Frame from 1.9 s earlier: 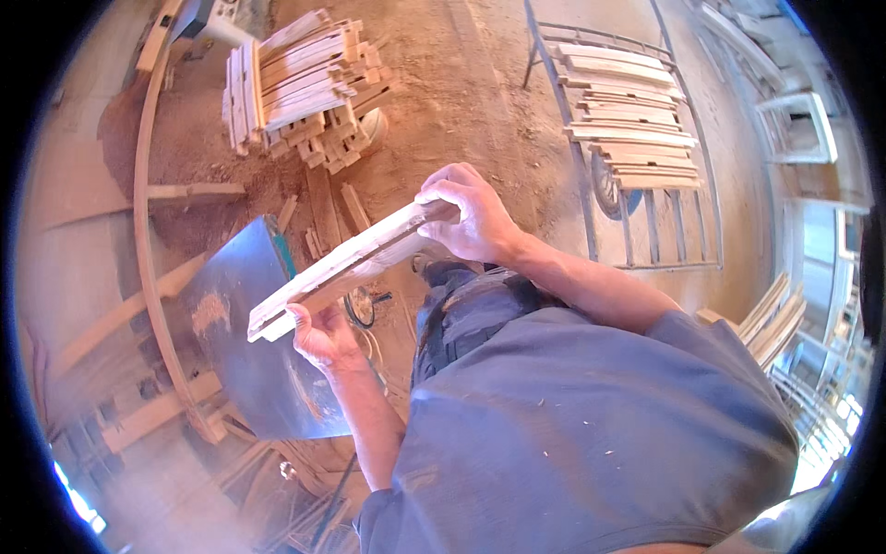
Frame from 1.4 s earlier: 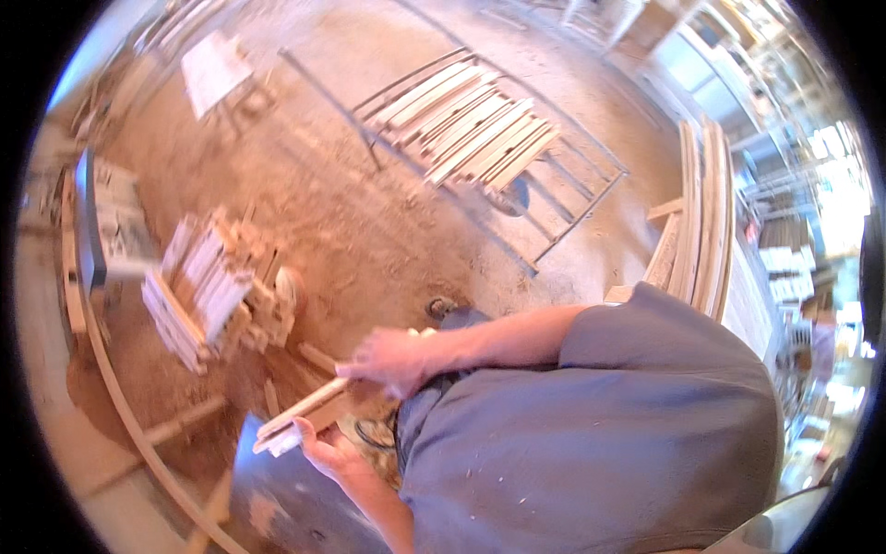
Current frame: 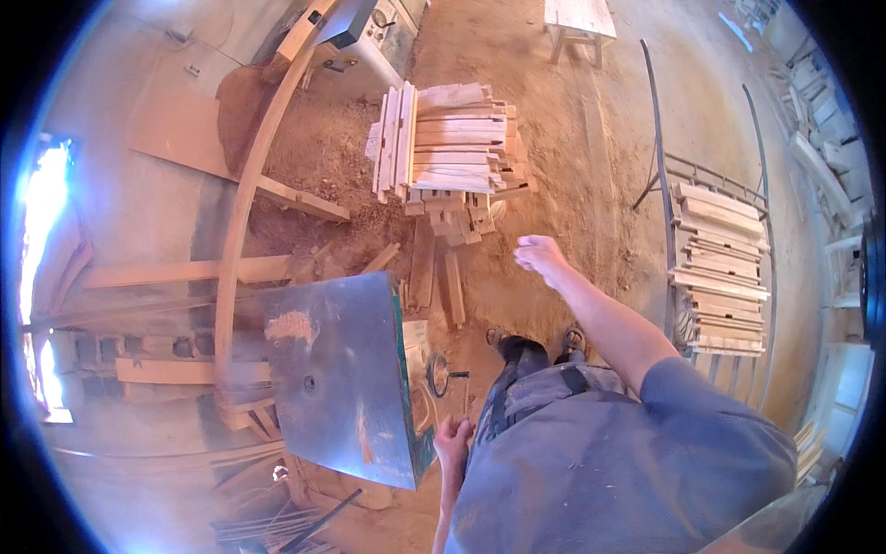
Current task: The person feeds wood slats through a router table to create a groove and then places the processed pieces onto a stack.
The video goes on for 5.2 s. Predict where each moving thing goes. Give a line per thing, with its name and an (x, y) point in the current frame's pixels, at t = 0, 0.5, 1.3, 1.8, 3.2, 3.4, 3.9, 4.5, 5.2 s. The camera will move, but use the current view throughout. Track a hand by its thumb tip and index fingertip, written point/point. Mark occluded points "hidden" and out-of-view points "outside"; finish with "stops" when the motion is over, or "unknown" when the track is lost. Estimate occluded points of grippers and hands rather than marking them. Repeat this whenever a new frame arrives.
grooved wood slat: (406, 138) (404, 138) (395, 172) (340, 286) (319, 371) (322, 375) (312, 374) (303, 363) (283, 380)
left hand: (467, 423)/(455, 416) (421, 433)/(410, 429) (443, 398)/(432, 396) (393, 386)/(386, 382) (344, 405)/(339, 410) (343, 403)/(337, 408) (330, 398)/(324, 401) (325, 403)/(321, 406) (312, 427)/(309, 431)
right hand: (514, 253)/(516, 243) (411, 185)/(418, 190) (435, 186)/(403, 205) (395, 268)/(389, 316) (404, 353)/(376, 341) (403, 353)/(376, 348) (391, 356)/(368, 357) (376, 358)/(357, 361) (337, 376)/(321, 378)

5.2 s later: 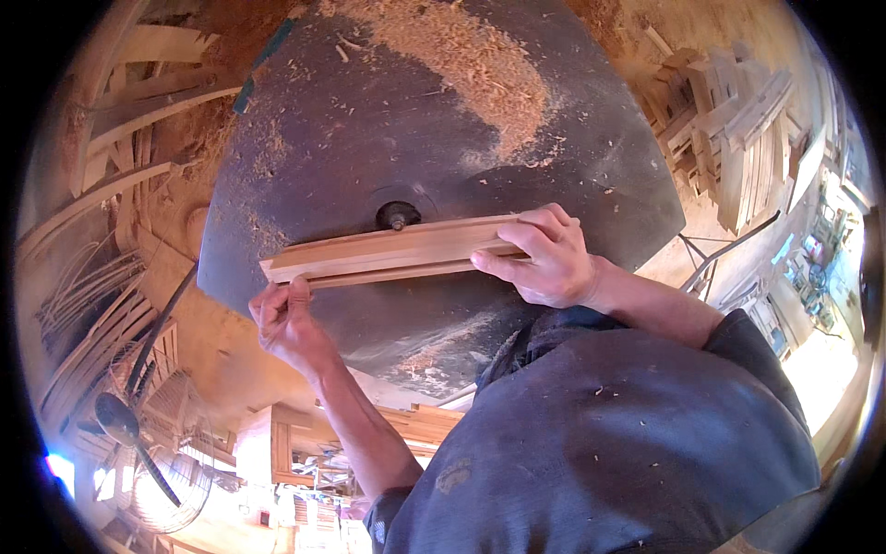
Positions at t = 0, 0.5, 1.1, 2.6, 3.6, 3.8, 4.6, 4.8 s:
grooved wood slat: (404, 249) (346, 279) (349, 366) (493, 259) (427, 249) (412, 250) (407, 252) (403, 261)
left hand: (303, 280)/(298, 290) (267, 328)/(266, 334) (340, 352)/(297, 359) (425, 272)/(417, 278) (332, 285)/(324, 297) (322, 294)/(317, 306) (320, 308)/(311, 312) (319, 317)/(285, 321)
right hand: (502, 267)/(477, 260) (404, 285)/(380, 280) (453, 365)/(425, 360) (600, 283)/(593, 255) (534, 252)/(520, 240) (518, 250)/(500, 238) (505, 246)/(485, 237) (494, 256)/(473, 246)

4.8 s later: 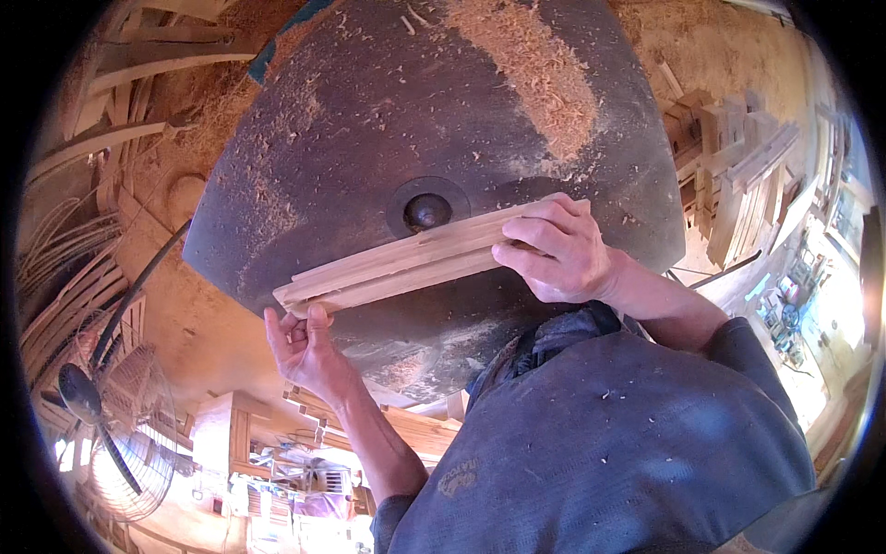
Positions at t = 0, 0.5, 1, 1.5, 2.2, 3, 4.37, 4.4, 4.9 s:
grooved wood slat: (422, 258) (409, 258) (380, 275) (354, 325) (452, 390) (615, 367) hidden hidden hidden
left hand: (317, 307)/(277, 307) (305, 308)/(263, 310) (285, 337)/(255, 340) (296, 351)/(271, 353) (365, 419)/(304, 393) (663, 420)/(671, 399) outside outside (618, 489)/(613, 469)
right hand: (520, 264)/(505, 251) (502, 261)/(487, 247) (446, 281)/(424, 273) (445, 327)/(397, 338) (558, 357)/(544, 362) (592, 370)/(589, 369) (638, 298)/(646, 288) (643, 291)/(650, 280) (727, 174)/(731, 175)

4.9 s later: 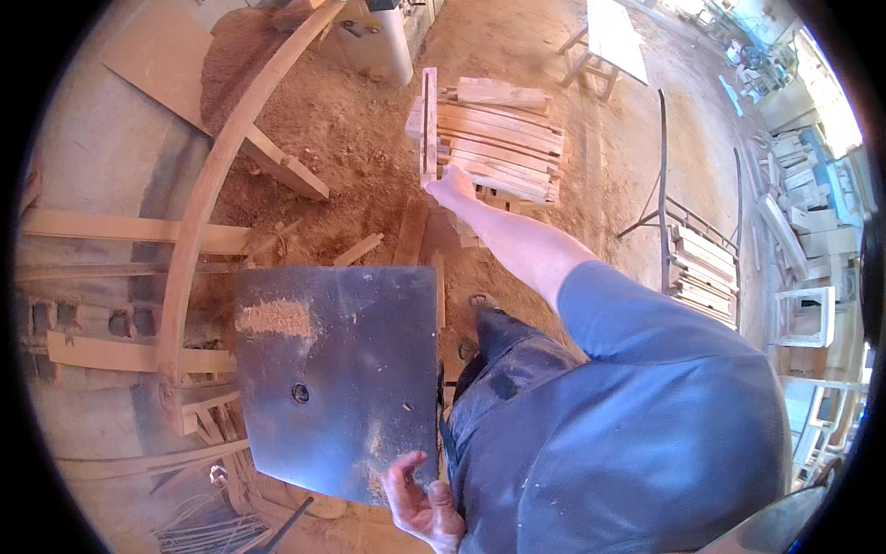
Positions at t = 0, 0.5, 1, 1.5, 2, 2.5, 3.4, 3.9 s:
grooved wood slat with knots: (429, 127) (428, 133) (336, 320) (339, 421) (348, 393) (328, 387) (307, 391) (286, 397)
left hand: (437, 476)/(411, 457) (400, 422)/(393, 417) (379, 419)/(366, 409) (325, 450)/(315, 454) (336, 417)/(332, 423) (326, 413)/(320, 418) (309, 421)/(305, 427) (292, 440)/(289, 444)
right hand: (426, 186)/(450, 168) (422, 175)/(426, 168) (435, 315)/(406, 310) (406, 374)/(383, 371) (428, 355)/(396, 348) (417, 362)/(388, 369) (393, 368)/(362, 375) (355, 384)/(329, 390)

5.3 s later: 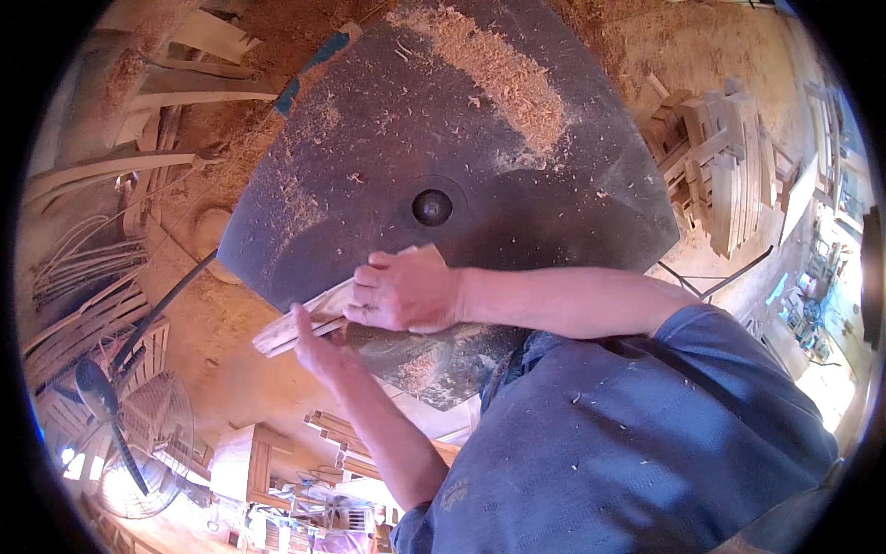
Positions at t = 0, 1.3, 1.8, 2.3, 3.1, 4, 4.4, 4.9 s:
grooved wood slat with knots: (343, 301) (520, 272) (507, 260) (504, 255) (488, 244) (457, 235) (452, 235) (435, 245)
left hand: (296, 308)/(302, 310) (458, 274)/(450, 279) (452, 258)/(440, 265) (439, 258)/(432, 264) (403, 255)/(395, 262) (368, 265)/(360, 274) (371, 266)/(360, 278) (350, 281)/(343, 292)
right hand: (378, 314)/(355, 307) (607, 301)/(601, 267) (596, 299)/(589, 278) (590, 294)/(581, 280) (575, 272)/(563, 258) (552, 248)/(526, 236) (551, 245)/(525, 233) (530, 248)/(504, 239)

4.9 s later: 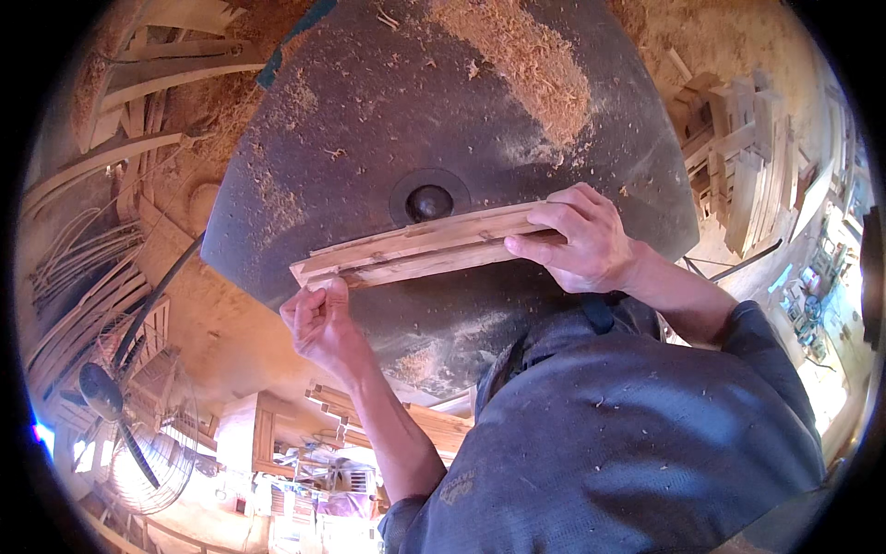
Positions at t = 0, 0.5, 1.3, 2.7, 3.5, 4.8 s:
grooved wood slat with knots: (432, 245) (421, 241) (368, 266) (570, 311) (615, 391) hidden
left hand: (340, 282)/(333, 294) (330, 280)/(327, 291) (291, 312)/(291, 321) (450, 343)/(446, 343) (607, 350)/(599, 341) (505, 427)/(490, 413)
right hand: (540, 252)/(511, 246) (531, 246)/(503, 239) (459, 265)/(411, 260) (609, 324)/(611, 308) (614, 379)/(609, 377) (718, 258)/(740, 252)

